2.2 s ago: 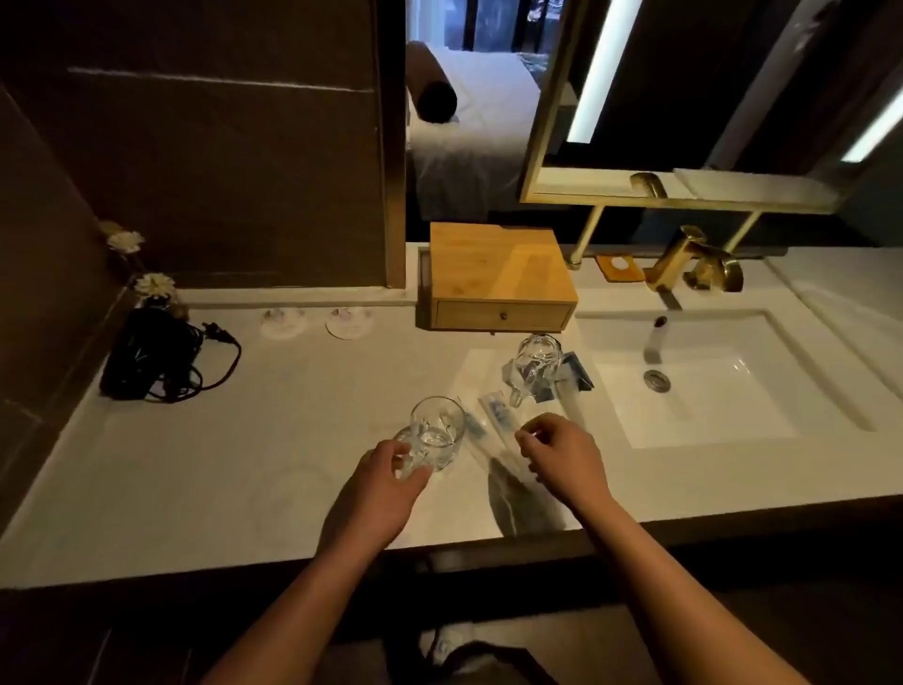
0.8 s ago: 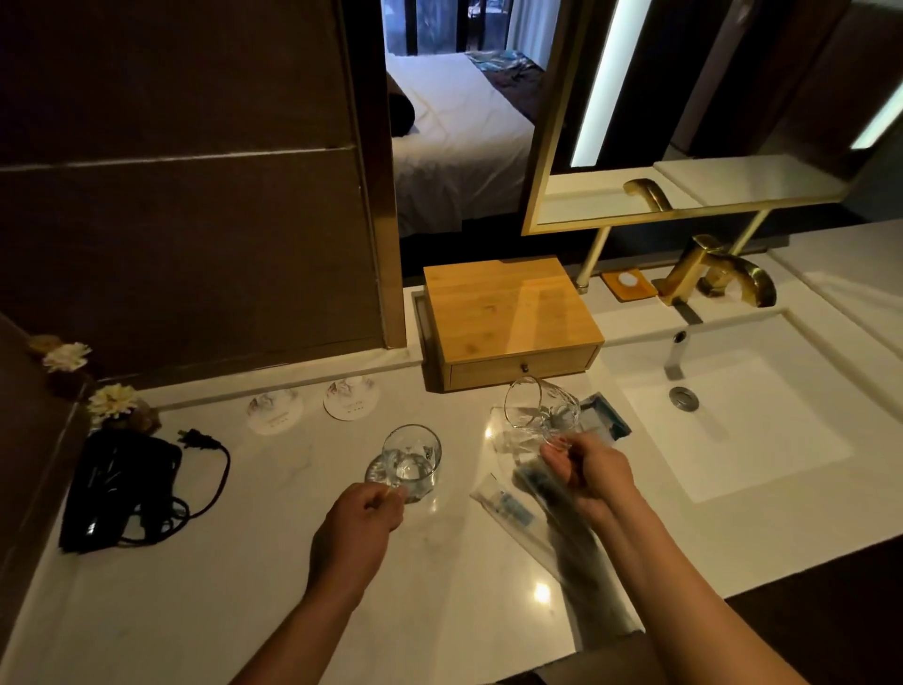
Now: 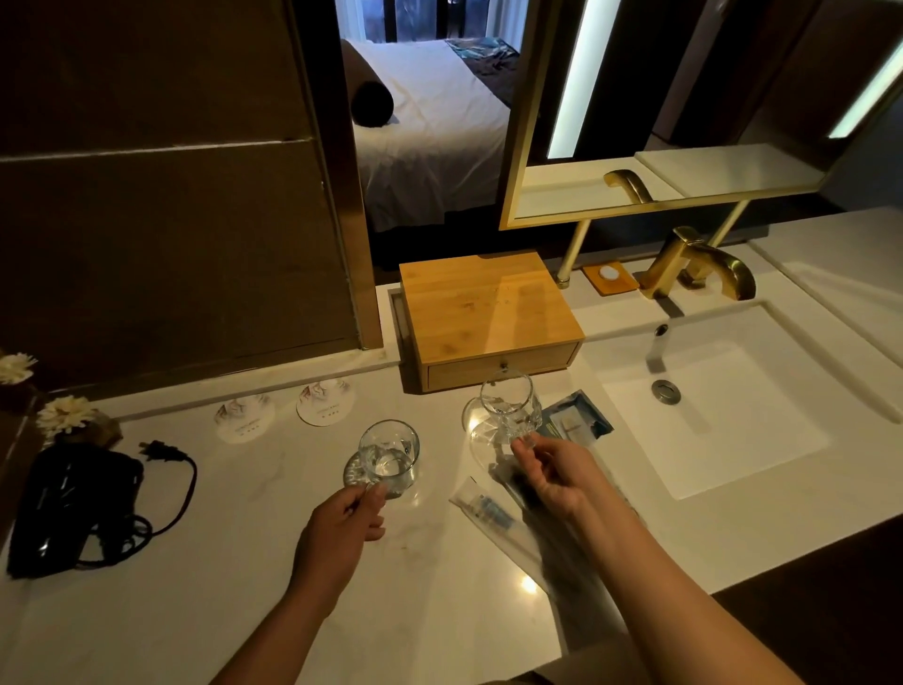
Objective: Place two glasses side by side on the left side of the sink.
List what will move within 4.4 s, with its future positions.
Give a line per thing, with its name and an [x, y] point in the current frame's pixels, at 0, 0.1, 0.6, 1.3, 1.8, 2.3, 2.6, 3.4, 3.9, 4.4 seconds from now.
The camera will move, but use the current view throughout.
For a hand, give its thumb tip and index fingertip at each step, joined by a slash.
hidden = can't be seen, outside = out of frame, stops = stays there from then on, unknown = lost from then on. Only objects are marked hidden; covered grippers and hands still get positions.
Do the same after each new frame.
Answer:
clear glass mug: [388, 455] [389, 453] [389, 454] [387, 454] [341, 464] [237, 456] [209, 411] [218, 398] [223, 400] [226, 400]
clear glass mug: [511, 404] [513, 405] [526, 406] [524, 407] [490, 410] [372, 403] [330, 378] [322, 373] [315, 382] [313, 383]
left hand: [376, 486]/[383, 492] [373, 484]/[383, 491] [375, 482]/[382, 495] [373, 483]/[379, 499] [321, 493]/[335, 499] [226, 495]/[240, 491] [209, 450]/[217, 445] [227, 423]/[230, 423] [220, 435]/[227, 430] [223, 440]/[229, 434]
right hand: [519, 442]/[511, 438] [519, 443]/[512, 439] [530, 453]/[520, 449] [517, 425]/[529, 444] [505, 427]/[510, 447] [391, 421]/[397, 433] [344, 394]/[350, 412] [330, 392]/[337, 409] [318, 403]/[330, 417] [310, 410]/[325, 425]

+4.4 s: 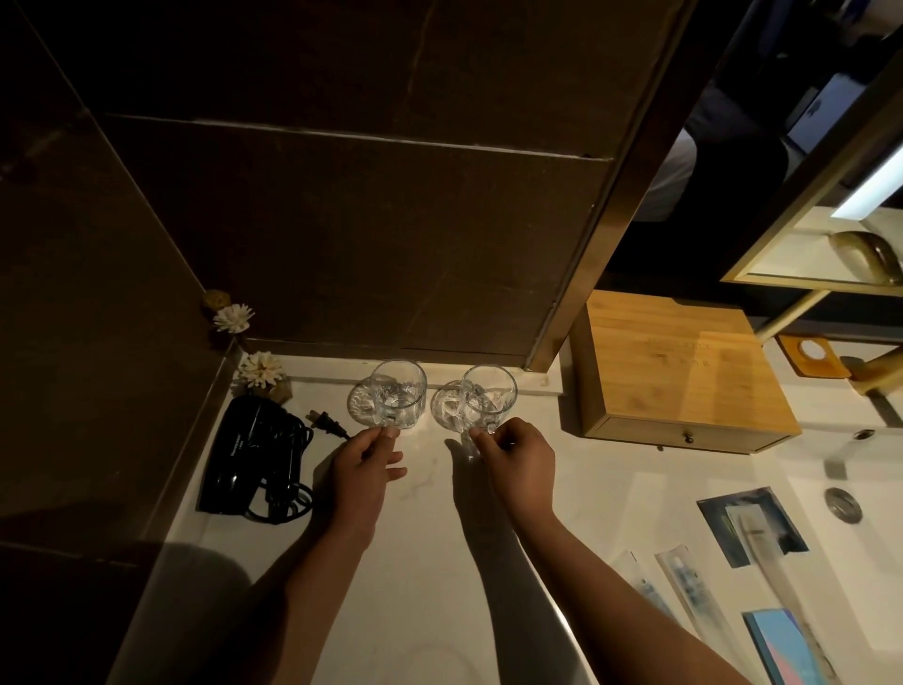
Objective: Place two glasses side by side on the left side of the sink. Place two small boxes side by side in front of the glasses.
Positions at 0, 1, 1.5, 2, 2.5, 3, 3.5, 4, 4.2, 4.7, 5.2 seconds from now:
small blue and pink box: [783, 647] [783, 647] [783, 647] [783, 647] [783, 647] [783, 647] [783, 647] [797, 669] [807, 639] [484, 529] [387, 512]
flat black packet: [752, 525] [752, 525] [752, 525] [752, 525] [752, 525] [746, 515] [806, 510] [855, 531] [886, 524] [586, 505] [493, 518]
left hand: [388, 432]/[390, 425] [381, 454]/[383, 444] [596, 585]/[604, 563] [658, 600]/[641, 536] [656, 590]/[644, 532] [817, 640]/[763, 567] [785, 651]/[765, 594] outside/[813, 637] outside/[831, 615] [521, 574]/[480, 478] [411, 548]/[374, 461]
right hand: [477, 427]/[488, 448] [501, 436]/[505, 445] [738, 598]/[732, 596] [731, 628]/[732, 624] [723, 612]/[722, 604] [777, 521]/[795, 524] [827, 519]/[842, 533] [879, 548]/[889, 565] outside [610, 517]/[624, 489] [524, 523]/[537, 522]

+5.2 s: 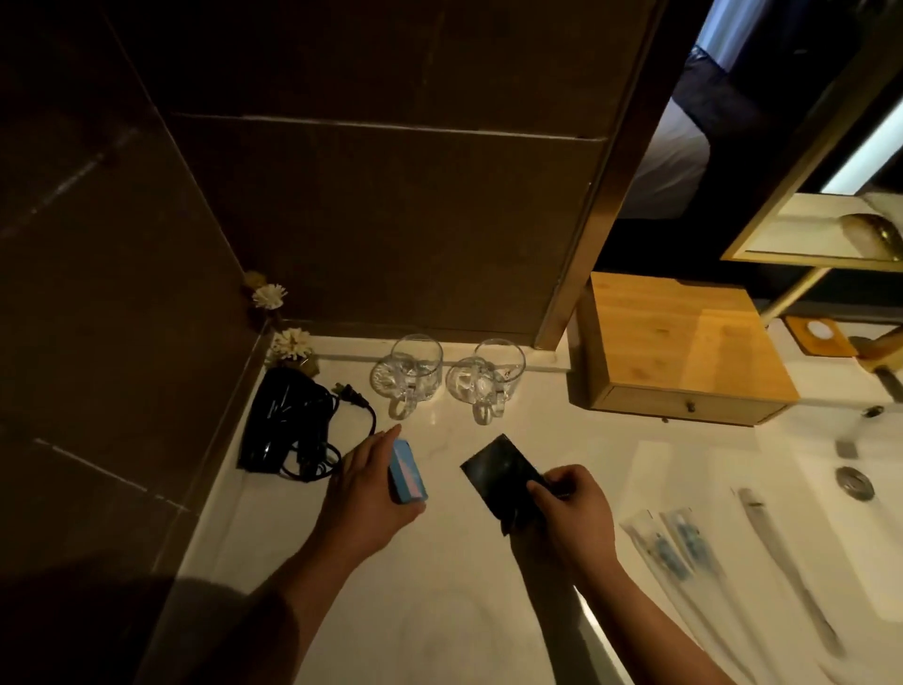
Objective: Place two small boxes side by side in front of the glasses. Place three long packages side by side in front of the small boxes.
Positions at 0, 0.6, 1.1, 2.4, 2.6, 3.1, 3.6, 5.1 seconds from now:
small blue and pink box: [406, 472] [408, 484] [408, 477] [411, 448] stops
flat black packet: [504, 479] [499, 482] [490, 476] [486, 450] stops
long wrapped toothbrush: [684, 590] [684, 590] [684, 590] [684, 590] [684, 590] [684, 590] [675, 593] [409, 616]
long wrapped toothbrush: [720, 588] [720, 588] [720, 588] [720, 588] [720, 588] [720, 588] [726, 601] [529, 612]
left hand: [428, 504]/[394, 426] [421, 525]/[411, 463] [405, 521]/[409, 490] [408, 490]/[409, 451] [407, 500]/[404, 463] [601, 595]/[609, 574] [681, 553]/[632, 514] [381, 513]/[375, 494]
right hand: [533, 482]/[545, 481] [509, 513]/[527, 491] [492, 520]/[493, 492] [487, 473]/[496, 448] [503, 487]/[512, 464] [718, 602]/[726, 579] [752, 615]/[760, 613] [540, 613]/[550, 622]

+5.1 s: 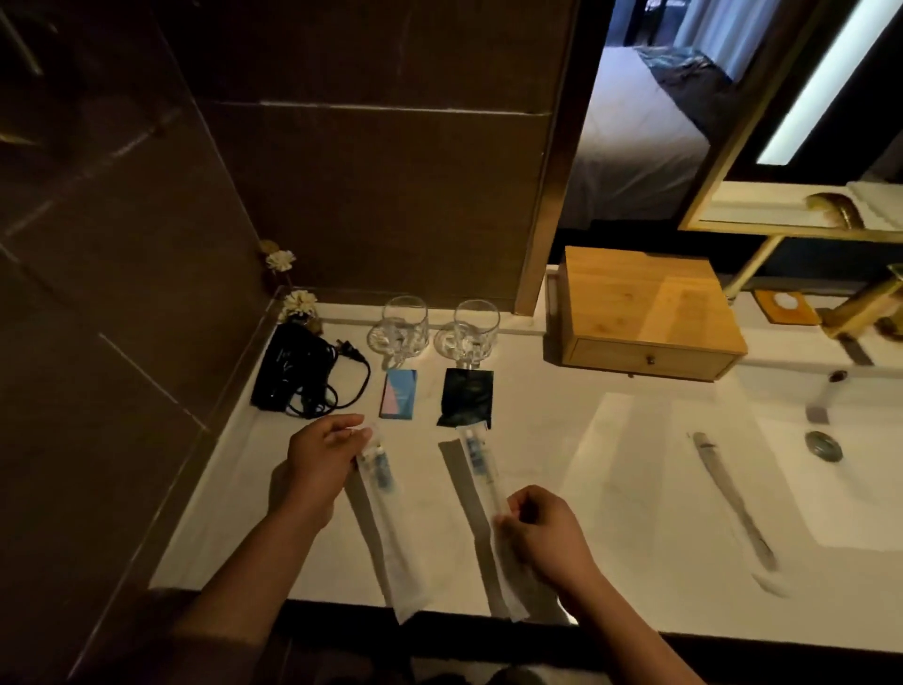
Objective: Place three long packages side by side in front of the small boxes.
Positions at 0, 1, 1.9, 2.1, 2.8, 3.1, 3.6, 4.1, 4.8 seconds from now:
long wrapped toothbrush: [391, 523] [389, 483] [376, 514] [377, 513] [365, 510] [366, 510] [372, 507] stops
long wrapped toothbrush: [492, 520] [427, 471] [431, 518] [435, 518] [427, 517] stops
left hand: [368, 435]/[364, 421] [361, 434]/[355, 420] [379, 522]/[379, 487] [391, 527]/[385, 478] [379, 528]/[380, 465] [378, 535]/[382, 461] [376, 536]/[387, 463] [379, 537]/[389, 463] [357, 481]/[362, 455]
right hand: [500, 517]/[508, 523] [395, 495]/[393, 493] [435, 511]/[436, 486] [439, 509]/[440, 486] [438, 495]/[438, 466] [437, 495]/[435, 466] [432, 490]/[433, 460] [437, 491]/[437, 462] [563, 482]/[576, 474]

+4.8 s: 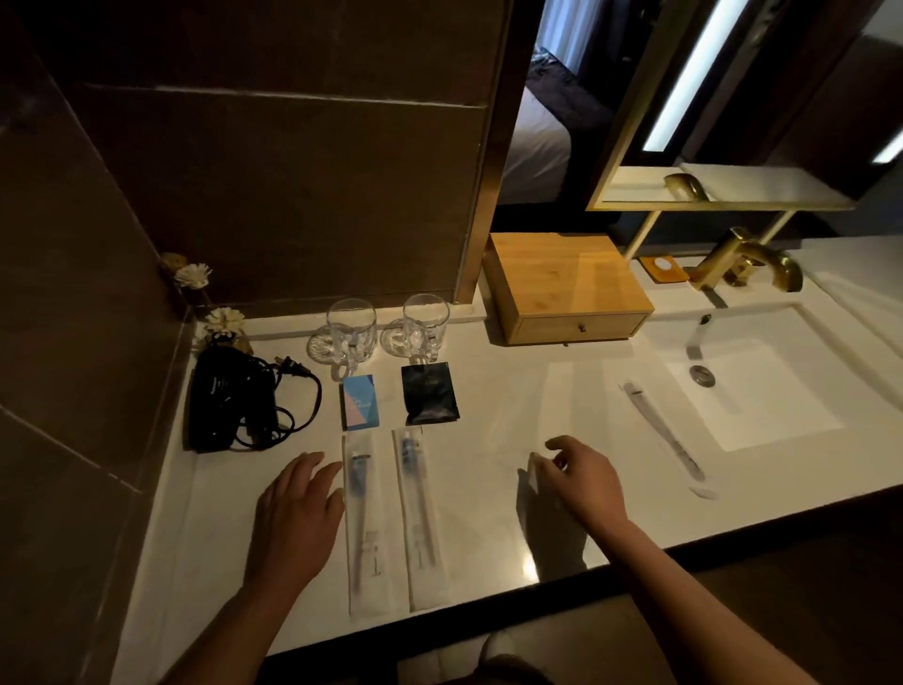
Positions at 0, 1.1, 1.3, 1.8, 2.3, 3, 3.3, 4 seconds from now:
long wrapped comb: [666, 434] [650, 432] [575, 457] [521, 489] [505, 500] [482, 503] stops
right hand: [539, 452]/[545, 442] [645, 439]/[657, 446] [569, 465]/[581, 472] [514, 492]/[526, 483] [501, 505]/[504, 503] [484, 508]/[485, 503] [484, 502]/[484, 496] [482, 498]/[482, 493]

